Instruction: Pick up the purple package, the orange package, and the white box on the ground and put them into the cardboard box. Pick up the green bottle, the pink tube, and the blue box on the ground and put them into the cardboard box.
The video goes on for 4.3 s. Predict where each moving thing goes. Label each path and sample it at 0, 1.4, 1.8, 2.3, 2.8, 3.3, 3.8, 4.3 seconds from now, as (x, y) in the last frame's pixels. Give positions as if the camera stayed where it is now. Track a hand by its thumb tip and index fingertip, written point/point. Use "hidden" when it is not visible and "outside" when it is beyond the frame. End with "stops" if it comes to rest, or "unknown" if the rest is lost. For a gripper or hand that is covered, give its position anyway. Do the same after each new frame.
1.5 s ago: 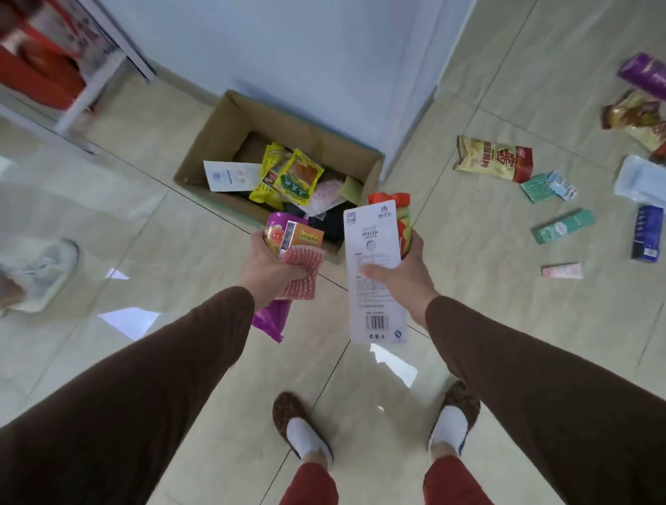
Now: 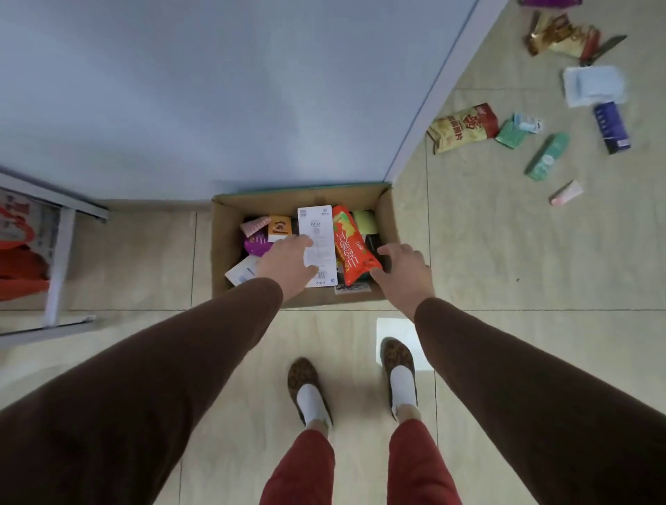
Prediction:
long mint-green bottle box: (547, 156) (547, 156) (547, 156) (547, 156) (554, 143) (540, 121) (547, 119) (539, 130)
small pink tube: (566, 194) (566, 194) (566, 194) (566, 194) (573, 169) (608, 118) (593, 124) (588, 126)
dark blue box: (612, 127) (612, 127) (612, 127) (612, 127) (612, 127) (612, 127) (600, 121) (593, 123)
green flat pack with small blue-white box: (517, 129) (517, 129) (517, 129) (517, 129) (517, 129) (517, 129) (531, 143) (538, 155)
left hand: (317, 267)/(311, 245) (653, 170)/(638, 153) (634, 142)/(616, 132) (564, 151)/(548, 142) (555, 155)/(546, 152) (541, 127)/(528, 118) (544, 129)/(534, 118) (552, 136)/(534, 136)
right hand: (375, 268)/(379, 252) outside outside (582, 180)/(570, 171) (580, 172)/(573, 169) (605, 126)/(610, 126) (594, 133)/(608, 120) (588, 135)/(594, 122)

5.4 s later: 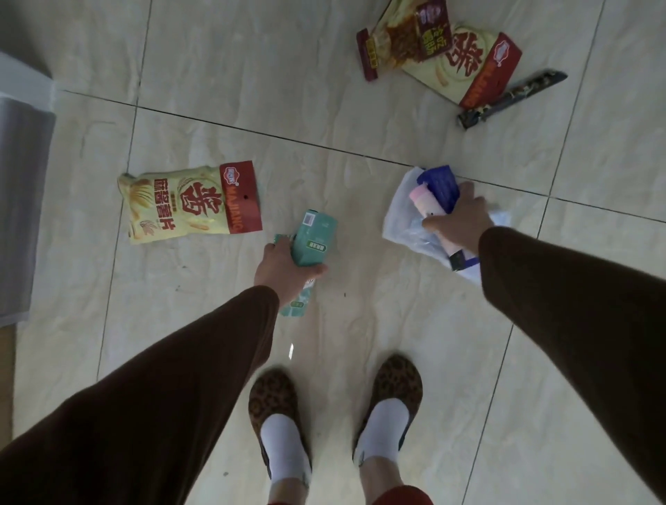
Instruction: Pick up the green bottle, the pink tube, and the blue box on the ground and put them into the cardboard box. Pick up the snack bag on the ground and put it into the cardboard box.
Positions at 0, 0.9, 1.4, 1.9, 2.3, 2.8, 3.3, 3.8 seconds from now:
long mint-green bottle box: (310, 251) (27, 463) outside outside outside outside stops
small pink tube: (432, 213) (180, 431) outside outside outside outside outside outside
dark blue box: (446, 201) (221, 396) outside outside outside outside stops
white translucent pouch: (427, 224) (124, 453) outside outside outside outside stops
green flat pack with small blue-white box: (288, 296) outside outside outside outside outside stops
left hand: (328, 266)/(300, 249) outside outside outside outside outside outside outside
right hand: (425, 223)/(455, 196) outside outside outside outside outside outside outside

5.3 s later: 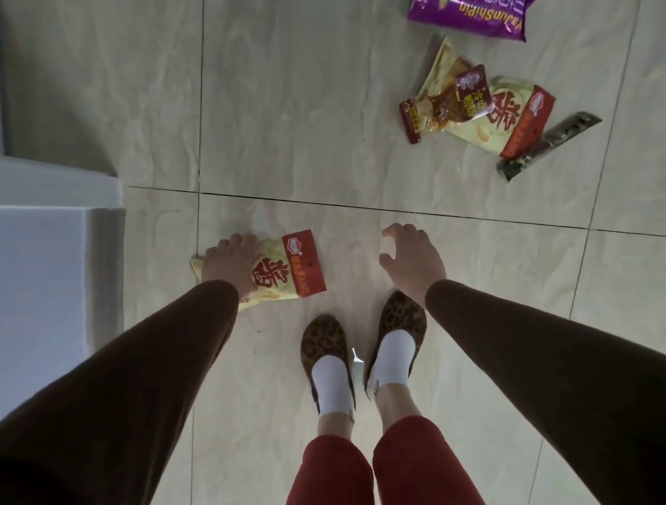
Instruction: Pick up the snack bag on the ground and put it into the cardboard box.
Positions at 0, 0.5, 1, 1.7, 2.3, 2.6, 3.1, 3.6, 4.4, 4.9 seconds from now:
yellow and red chip bag: (265, 271) (335, 212) (452, 121) (473, 4) (461, 48) (431, 79) (340, 278) outside outside outside
yellow and red chip bag: (493, 109) (493, 109) (493, 109) (476, 102) (472, 145) (523, 138) (477, 248) outside outside outside
purple snack bag: (469, 15) (469, 15) (469, 15) outside (459, 9) (395, 33) (259, 208) outside outside outside
dark snack stick sachet: (548, 146) (548, 146) (550, 142) (491, 89) (466, 130) (538, 90) (476, 198) outside outside outside
small brown snack packet: (446, 104) (446, 104) (463, 81) (469, 38) outside (414, 24) (269, 247) outside outside outside
left hand: (257, 287)/(249, 246) (334, 223)/(325, 215) (450, 129)/(441, 108) outside (461, 52)/(449, 11) (446, 85)/(401, 58) (367, 294)/(289, 290) outside outside outside
right hand: (387, 253)/(386, 233) (461, 212)/(462, 192) (537, 139)/(554, 151) (525, 89)/(515, 76) (496, 126)/(495, 126) (554, 112)/(557, 102) (499, 257)/(505, 228) outside outside outside

